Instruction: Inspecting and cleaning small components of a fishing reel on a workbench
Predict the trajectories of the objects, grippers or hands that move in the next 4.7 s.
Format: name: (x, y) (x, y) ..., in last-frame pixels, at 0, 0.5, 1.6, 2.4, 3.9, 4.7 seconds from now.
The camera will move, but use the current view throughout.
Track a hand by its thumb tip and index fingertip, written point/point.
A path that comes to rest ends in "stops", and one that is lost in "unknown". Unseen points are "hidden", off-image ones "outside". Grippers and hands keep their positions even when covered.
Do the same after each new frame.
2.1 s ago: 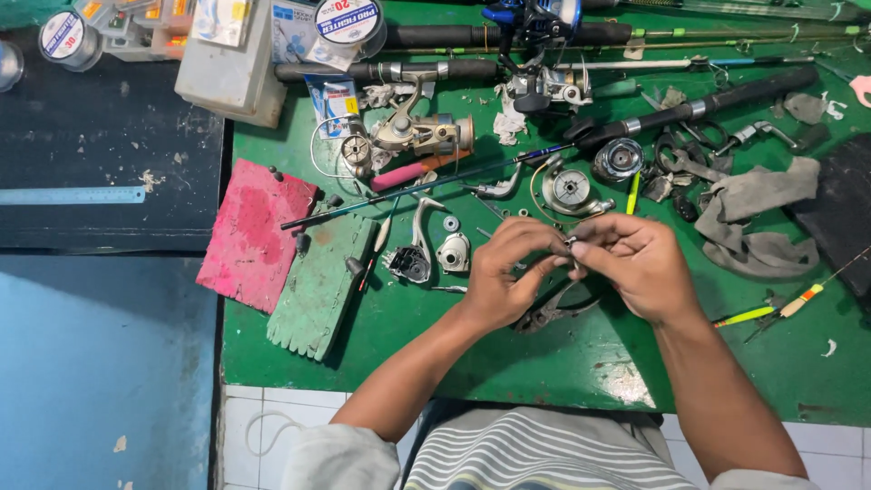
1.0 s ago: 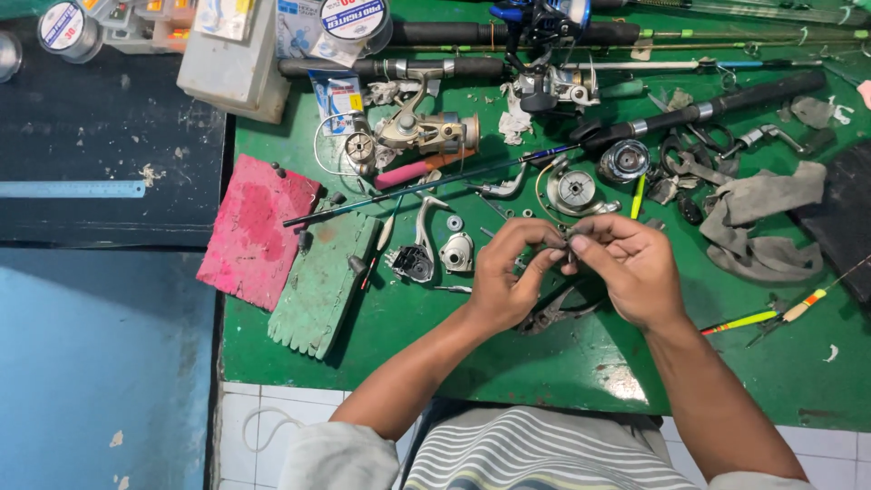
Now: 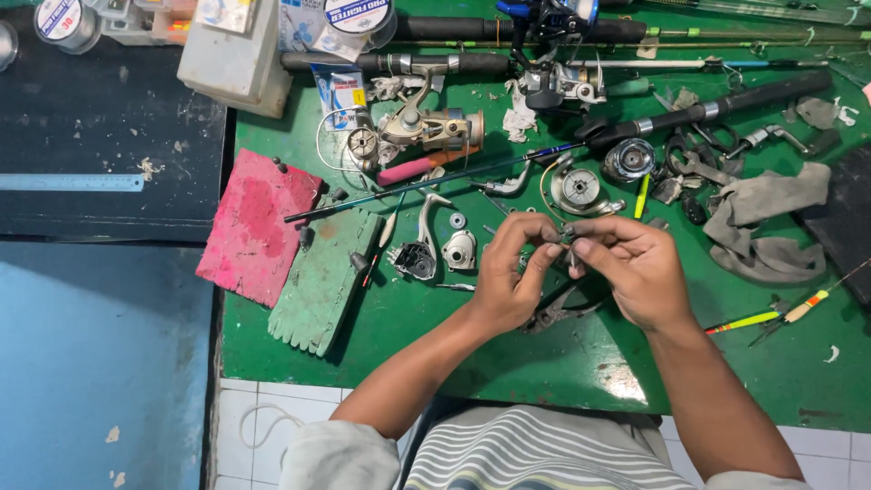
left hand: (554, 242)/(555, 240) (560, 248)/(563, 245) (556, 240)/(555, 238) (557, 243)/(559, 241) (551, 229)/(558, 214) (565, 246)/(569, 242)

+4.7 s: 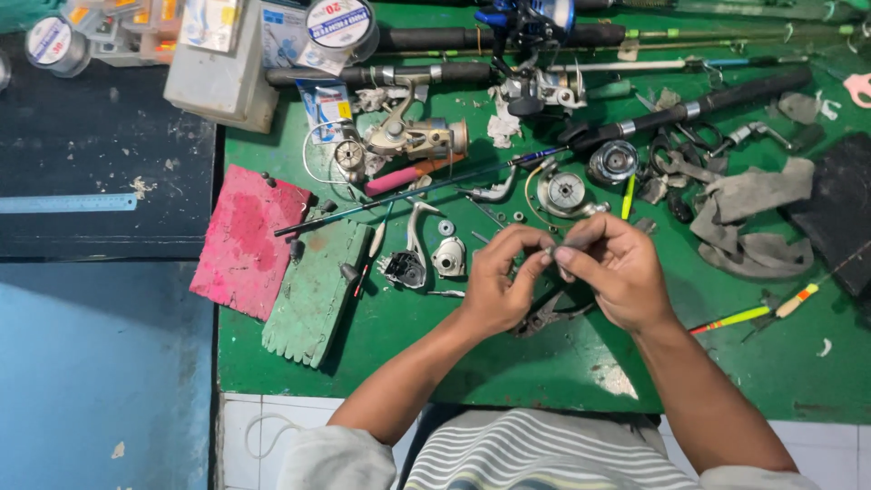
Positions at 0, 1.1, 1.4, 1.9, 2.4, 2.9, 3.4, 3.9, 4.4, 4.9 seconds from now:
small gray scrap of sandpaper: (568, 246) (570, 258) (570, 259) (569, 259) (569, 259) (570, 259) (570, 257) (570, 258) (586, 245) (570, 240)
left hand: (548, 252)/(552, 248) (554, 257)/(556, 254) (556, 258)/(558, 258) (553, 256)/(556, 253) (551, 253)/(554, 253) (553, 256)/(555, 253) (556, 257)/(558, 257) (557, 257)/(559, 254) (532, 240)/(536, 235) (535, 239)/(536, 228)
right hand: (562, 250)/(572, 243) (564, 260)/(580, 252) (564, 258)/(580, 252) (563, 256)/(579, 249) (567, 255)/(583, 250) (568, 257)/(585, 252) (566, 255)/(582, 250) (565, 256)/(581, 249) (588, 231)/(595, 223) (573, 238)/(573, 217)

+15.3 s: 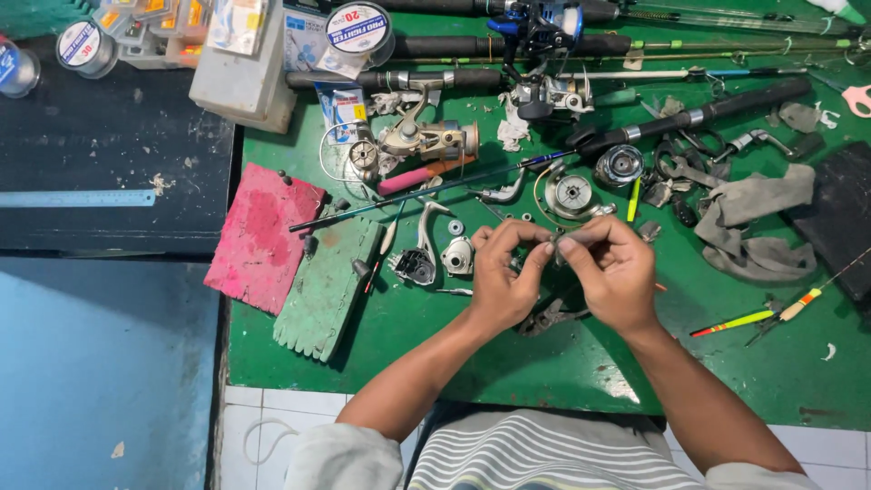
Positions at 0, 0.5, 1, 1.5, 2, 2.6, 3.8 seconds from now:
small gray scrap of sandpaper: (559, 248) (618, 220) (587, 224) (581, 230) (572, 240) (566, 237) (564, 235)
right hand: (564, 240)/(571, 238) (627, 206)/(634, 206) (592, 217)/(595, 210) (586, 225)/(586, 211) (573, 241)/(576, 222) (567, 237)/(564, 225) (571, 235)/(569, 225)

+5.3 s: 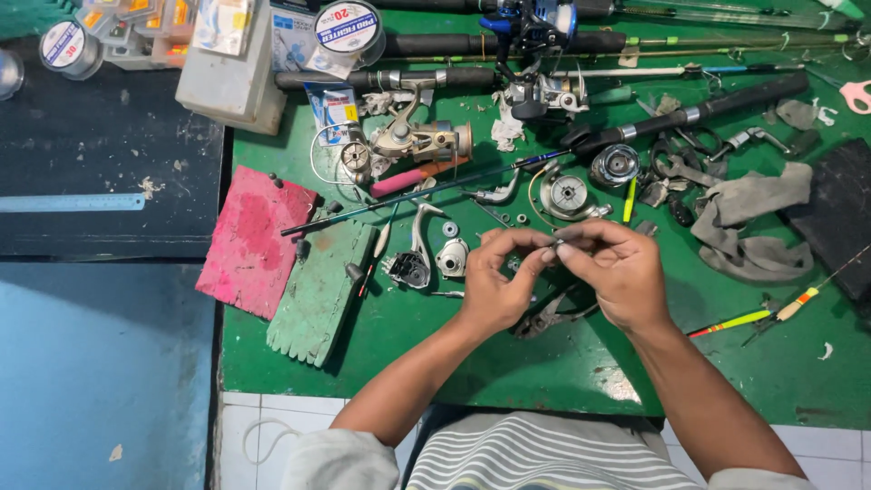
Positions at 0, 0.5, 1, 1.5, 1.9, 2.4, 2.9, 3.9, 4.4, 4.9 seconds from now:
small gray scrap of sandpaper: (561, 241) (561, 239) (560, 240) (559, 238) (558, 241) (560, 241) (590, 215) (596, 217) (572, 237) (558, 243)
left hand: (551, 251)/(550, 242) (549, 248)/(548, 242) (553, 252)/(549, 242) (554, 251)/(550, 243) (549, 251)/(546, 242) (551, 249)/(548, 243) (552, 247)/(551, 241) (559, 254)/(557, 246) (548, 248)/(554, 236) (545, 241)/(547, 224)
right hand: (552, 247)/(560, 226) (559, 245)/(564, 229) (557, 242)/(560, 230) (561, 240)/(561, 232) (558, 244)/(561, 228) (555, 242)/(555, 230) (601, 216)/(599, 210) (598, 223)/(606, 221) (580, 238)/(581, 220) (562, 243)/(563, 231)

